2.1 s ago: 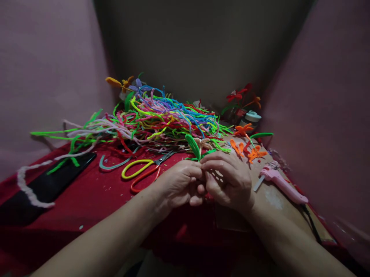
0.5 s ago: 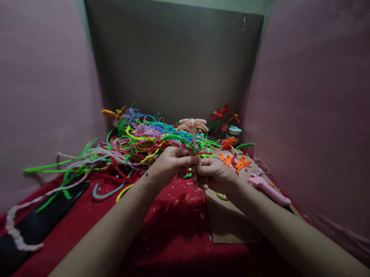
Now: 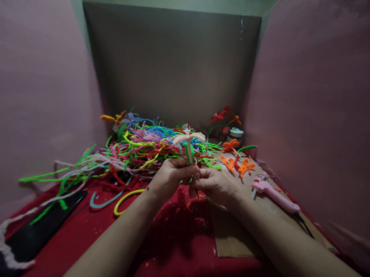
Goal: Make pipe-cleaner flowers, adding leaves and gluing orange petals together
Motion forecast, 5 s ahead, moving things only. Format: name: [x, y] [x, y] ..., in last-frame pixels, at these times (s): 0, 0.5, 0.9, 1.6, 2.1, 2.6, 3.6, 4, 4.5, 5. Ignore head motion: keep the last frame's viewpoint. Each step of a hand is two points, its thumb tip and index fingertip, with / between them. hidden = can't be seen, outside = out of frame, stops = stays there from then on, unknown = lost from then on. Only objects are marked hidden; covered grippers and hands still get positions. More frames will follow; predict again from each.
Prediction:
peach pipe-cleaner flower with green leaf: [189, 146] [197, 146] [190, 150] [195, 150] [194, 150] [201, 148] [208, 129] [224, 138] [222, 141] [220, 143]
left hand: [198, 170]/[198, 175] [186, 156]/[184, 160] [188, 161]/[191, 150] [187, 164]/[190, 168] [183, 163]/[185, 174] [180, 156]/[180, 160] [211, 160]/[205, 166] [227, 155]/[226, 158] [227, 162]/[225, 165] [216, 170]/[211, 176]
right hand: [193, 187]/[191, 187] [196, 172]/[199, 177] [197, 173]/[199, 181] [198, 173]/[197, 182] [198, 175]/[196, 182] [201, 171]/[196, 177] [200, 178]/[202, 185] [188, 248]/[187, 237] [193, 264]/[184, 239] [188, 250]/[196, 244]

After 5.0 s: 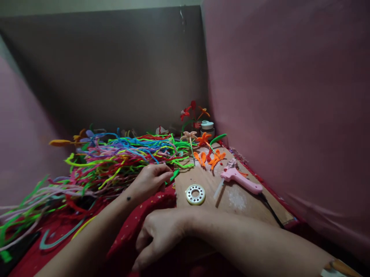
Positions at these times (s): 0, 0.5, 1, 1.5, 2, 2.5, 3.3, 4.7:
left hand: [176, 173]/[173, 181] [161, 184]/[161, 184] [158, 185]/[160, 188] [137, 179]/[141, 180] [132, 181]/[136, 180] [132, 181]/[137, 182] [131, 181]/[133, 184] [146, 195]/[149, 195]
right hand: [135, 276]/[150, 264] [133, 276]/[156, 259] [132, 276]/[155, 260] [135, 276]/[154, 263] [135, 276]/[154, 266] outside/[151, 271] outside/[151, 273] [144, 189]/[144, 183]

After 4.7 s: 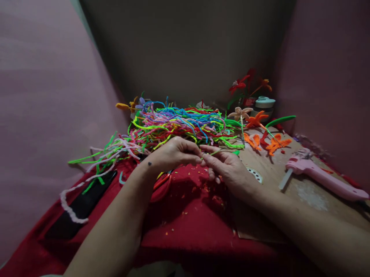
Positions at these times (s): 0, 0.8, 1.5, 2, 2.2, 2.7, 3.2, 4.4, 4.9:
thin green stem stick: [208, 155] [201, 158] [210, 151] [200, 157] [201, 157] [203, 161] hidden [189, 189] hidden
left hand: [204, 162]/[203, 163] [170, 158]/[174, 156] [214, 159]/[212, 170] [196, 162]/[199, 171] [196, 164]/[204, 167] [193, 168]/[199, 168] [187, 142]/[187, 136] [198, 166]/[191, 173] [219, 158]/[213, 162]
right hand: [203, 156]/[197, 151] [213, 144]/[208, 154] [214, 143]/[210, 157] [211, 159]/[203, 161] [218, 161]/[204, 162] [215, 167]/[210, 171] [208, 152]/[203, 157] [270, 104]/[252, 116] [272, 116]/[268, 121]

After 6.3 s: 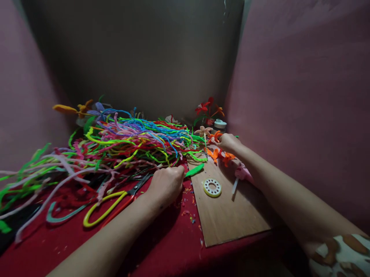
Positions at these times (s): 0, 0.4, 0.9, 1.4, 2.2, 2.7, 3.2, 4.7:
orange pipe-cleaner petal: [216, 155] [217, 152] [219, 149] [192, 164] [190, 164] [191, 164] [190, 163] [170, 150]
pink hot glue gun: [243, 173] [243, 173] [243, 173] [243, 173] [244, 173] [245, 172] [260, 167] [206, 156]
left hand: [177, 177]/[179, 179] [177, 177]/[179, 179] [186, 173]/[184, 178] [197, 170]/[194, 176] [194, 170]/[188, 177] [193, 171]/[189, 178] [193, 169]/[190, 177] [175, 153]/[171, 159]
right hand: [216, 145]/[218, 144] [215, 152]/[215, 151] [222, 143]/[220, 143] [196, 159]/[196, 162] [248, 178]/[246, 164] [249, 178]/[249, 168] [255, 172]/[256, 168] [201, 157]/[198, 160]

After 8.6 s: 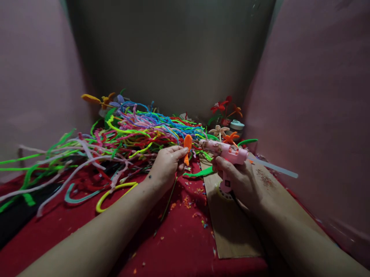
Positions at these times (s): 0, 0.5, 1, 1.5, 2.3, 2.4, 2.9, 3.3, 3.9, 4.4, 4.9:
right hand: [220, 157]/[216, 161] [216, 158]/[211, 159] [216, 159]/[213, 163] [217, 161]/[216, 164] [216, 160]/[211, 161] [216, 160]/[212, 162] [214, 161]/[207, 160] [215, 163]/[211, 163] [213, 163]/[208, 167] [212, 164]/[208, 165] unknown

